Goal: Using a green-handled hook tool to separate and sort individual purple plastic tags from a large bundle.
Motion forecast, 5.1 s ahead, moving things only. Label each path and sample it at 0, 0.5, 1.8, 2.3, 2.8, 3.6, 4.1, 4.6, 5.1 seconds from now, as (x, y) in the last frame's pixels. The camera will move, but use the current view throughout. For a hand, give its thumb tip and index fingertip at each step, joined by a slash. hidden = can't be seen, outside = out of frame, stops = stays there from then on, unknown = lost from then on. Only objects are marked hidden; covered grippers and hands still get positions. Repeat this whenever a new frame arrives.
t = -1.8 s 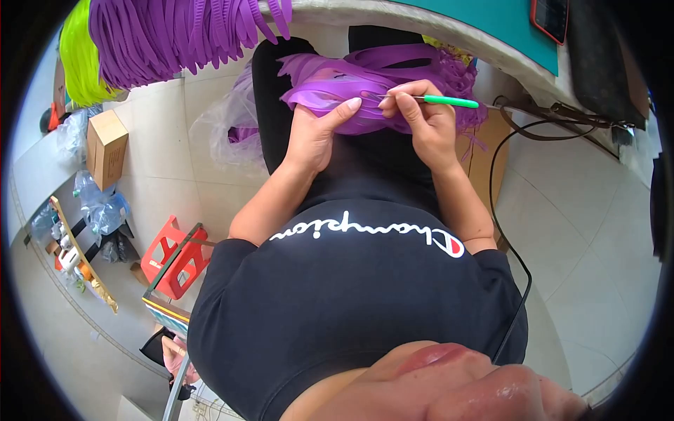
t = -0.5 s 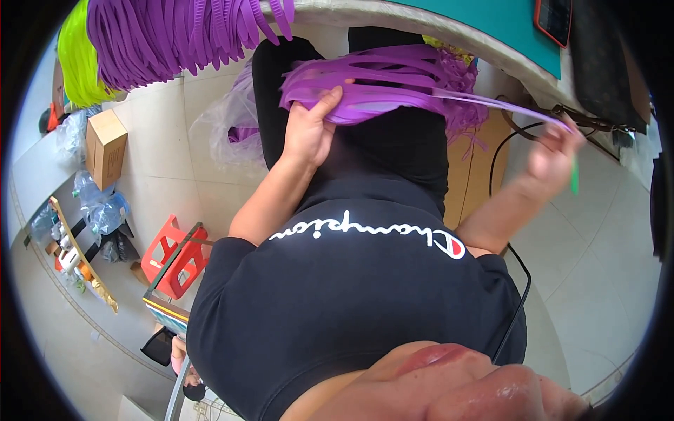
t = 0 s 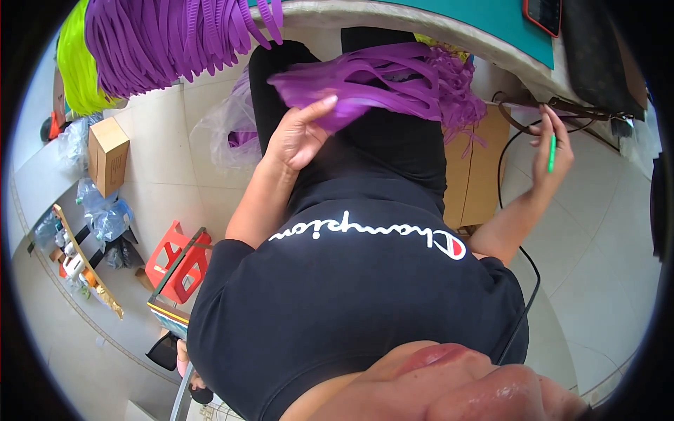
green-handled hook tool: (552, 149) (435, 104) (589, 212) (526, 127) (443, 105) (437, 114) (407, 131) (432, 121) (432, 104)
left hand: (327, 96)/(334, 85) (366, 112)/(362, 87) (313, 79)/(313, 65) (334, 92)/(350, 88) (372, 114)/(373, 95) (376, 116)/(375, 97) (379, 121)/(378, 97) (380, 121)/(378, 94) (358, 88)/(351, 73)
right hand: (548, 114)/(545, 108) (393, 106)/(392, 105) (604, 176)/(598, 172) (510, 103)/(511, 92) (410, 99)/(402, 100) (398, 105)/(395, 104) (385, 103)/(387, 88) (402, 88)/(404, 92) (399, 93)/(389, 90)

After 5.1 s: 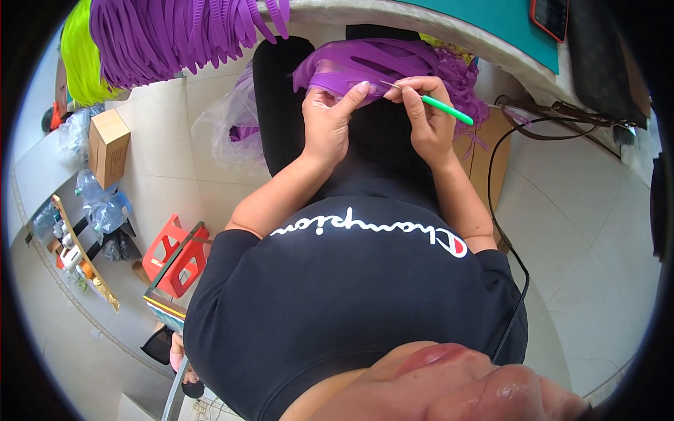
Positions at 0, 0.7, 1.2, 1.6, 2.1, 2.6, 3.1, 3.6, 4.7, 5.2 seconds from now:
green-handled hook tool: (437, 104) (408, 106) (413, 100) (450, 91) (580, 223) (521, 135) (469, 158) (488, 164) (528, 149) (522, 145)
bundle of joined purple plastic tags: (363, 69) (363, 69) (363, 70) (363, 70) (379, 76) (371, 84) (361, 87) (363, 115) (372, 106) (366, 104)
left hand: (363, 85)/(357, 70) (359, 88)/(352, 75) (369, 97)/(354, 74) (369, 104)/(353, 82) (310, 75)/(324, 68) (303, 83)/(309, 72) (233, 112)/(258, 86) (284, 119)/(302, 106) (238, 101)/(254, 79) (241, 97)/(251, 72)
right hand: (404, 92)/(395, 88) (384, 93)/(387, 91) (382, 96)/(384, 92) (414, 90)/(406, 85) (604, 193)/(599, 184) (520, 118)/(524, 119) (453, 128)/(467, 143) (456, 151)/(478, 157) (515, 114)/(524, 132) (510, 118)/(517, 134)

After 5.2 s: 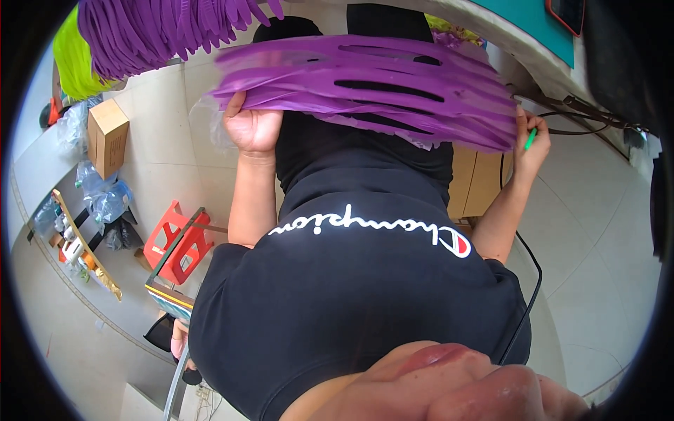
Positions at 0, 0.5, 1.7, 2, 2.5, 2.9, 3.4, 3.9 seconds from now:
green-handled hook tool: (531, 138) (425, 74) (486, 36) (476, 41) (570, 97) (567, 1) (449, 108) (429, 95)
bundle of joined purple plastic tags: (369, 89) (325, 82) (350, 43) (347, 45) (378, 79) (364, 87) (337, 75) (336, 79)
left hand: (235, 83)/(246, 57) (321, 77)/(311, 30) (370, 36)/(352, 1) (366, 39)/(350, 6) (367, 71)/(365, 60) (351, 66)/(348, 58) (338, 39)/(338, 34) (338, 49)/(337, 46)
right hand: (520, 109)/(526, 127) (377, 87)/(411, 62) (432, 25)/(425, 23) (413, 30)/(414, 26) (534, 6)/(545, 2) outside (377, 70)/(378, 49) (377, 67)/(377, 54)

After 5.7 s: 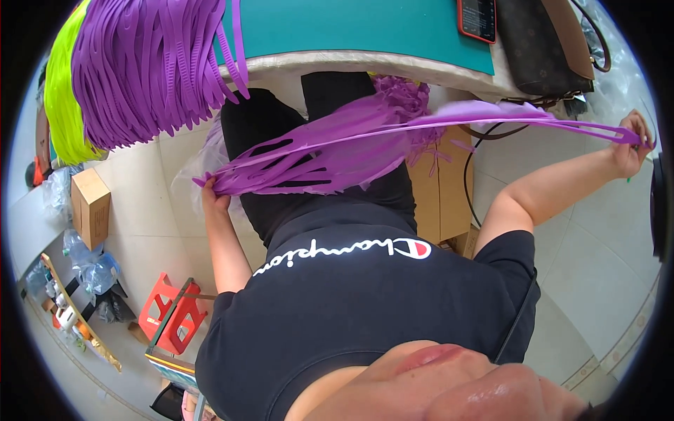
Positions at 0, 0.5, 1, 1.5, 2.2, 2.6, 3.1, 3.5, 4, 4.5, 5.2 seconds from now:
green-handled hook tool: hidden hidden hidden (469, 120) (434, 127) (495, 100) (508, 106) (332, 131) (498, 3) (430, 72) (364, 145)
bundle of joined purple plastic tags: (321, 156) (316, 145) (303, 151) (303, 151) (303, 151) (303, 151) (303, 151) (303, 151) (303, 151) (303, 151) (310, 154)
purple plastic tag strap: (453, 121) (493, 93) (377, 174) (333, 87) (323, 94) (314, 127) (197, 125) (254, 211) (216, 68) outside hidden
left hand: (213, 176)/(211, 170) (211, 163)/(207, 155) (357, 152)/(334, 104) (363, 121)/(366, 98) (355, 106)/(353, 84) (310, 169)/(319, 138) (182, 168)/(200, 140) (222, 255)/(264, 258) (119, 208)/(132, 191) (173, 87)/(168, 64) (250, 165)/(241, 172)

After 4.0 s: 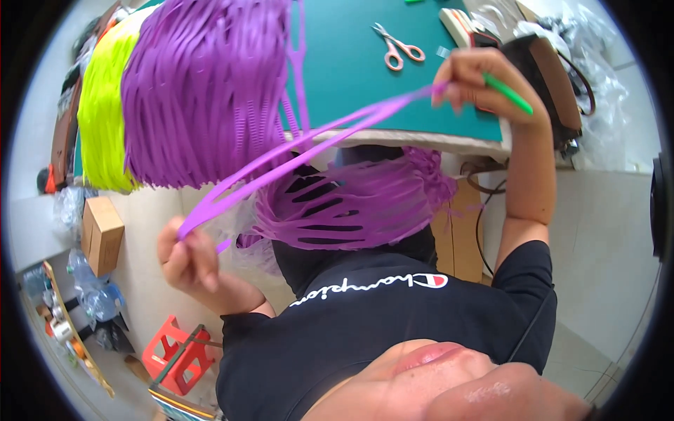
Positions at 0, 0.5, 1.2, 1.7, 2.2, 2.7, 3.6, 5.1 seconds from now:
green-handled hook tool: (503, 92) (452, 150) (395, 208) (371, 197) (511, 221) (436, 221) (421, 192) (459, 184)
bundle of joined purple plastic tags: (345, 205) (345, 205) (339, 213) (336, 209) (360, 221) (367, 202) (343, 197) (372, 200)
purple plastic tag strap: (305, 142) (269, 55) hidden hidden hidden hidden hidden hidden
left hand: (184, 239)/(202, 227) (243, 142)/(234, 117) (283, 218)/(272, 224) (261, 202)/(282, 189) (257, 284)/(274, 208) (357, 226)/(358, 175) (359, 187)/(350, 171) (363, 228)/(358, 201)
right hand: (455, 90)/(488, 82) outside (373, 188)/(389, 187) (370, 181)/(369, 177) (477, 200)/(499, 205) (406, 212)/(421, 203) (388, 192)/(384, 186) (420, 181)/(413, 179)

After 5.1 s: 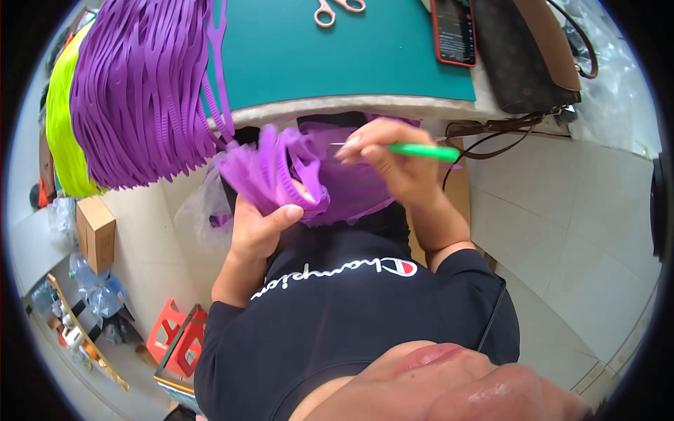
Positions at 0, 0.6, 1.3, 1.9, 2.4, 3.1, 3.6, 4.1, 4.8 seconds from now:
green-handled hook tool: (413, 151) (380, 153) (363, 198) (358, 187) (379, 180) (474, 156) (551, 138) (568, 152) hidden
bundle of joined purple plastic tags: (311, 177) (306, 185) (298, 171) (300, 171) (298, 180) (305, 195) (314, 184) stops
purple plastic tag strap: hidden hidden hidden hidden hidden (416, 155) (414, 135) (409, 138) (430, 141)
left hand: (300, 211)/(296, 180) (283, 203)/(272, 161) (286, 154)/(288, 151) (293, 157)/(290, 155) (300, 187)/(291, 169) (208, 210)/(207, 204) (298, 182)/(296, 168) (365, 140)/(364, 117) (280, 143)/(279, 135)
right hand: (360, 151)/(352, 149) (350, 139)/(352, 121) (321, 182)/(323, 173) (326, 173)/(327, 170) (323, 197)/(350, 188) (591, 139)/(582, 140) (558, 118)/(547, 104) (580, 123)/(574, 112) (630, 167)/(621, 172)

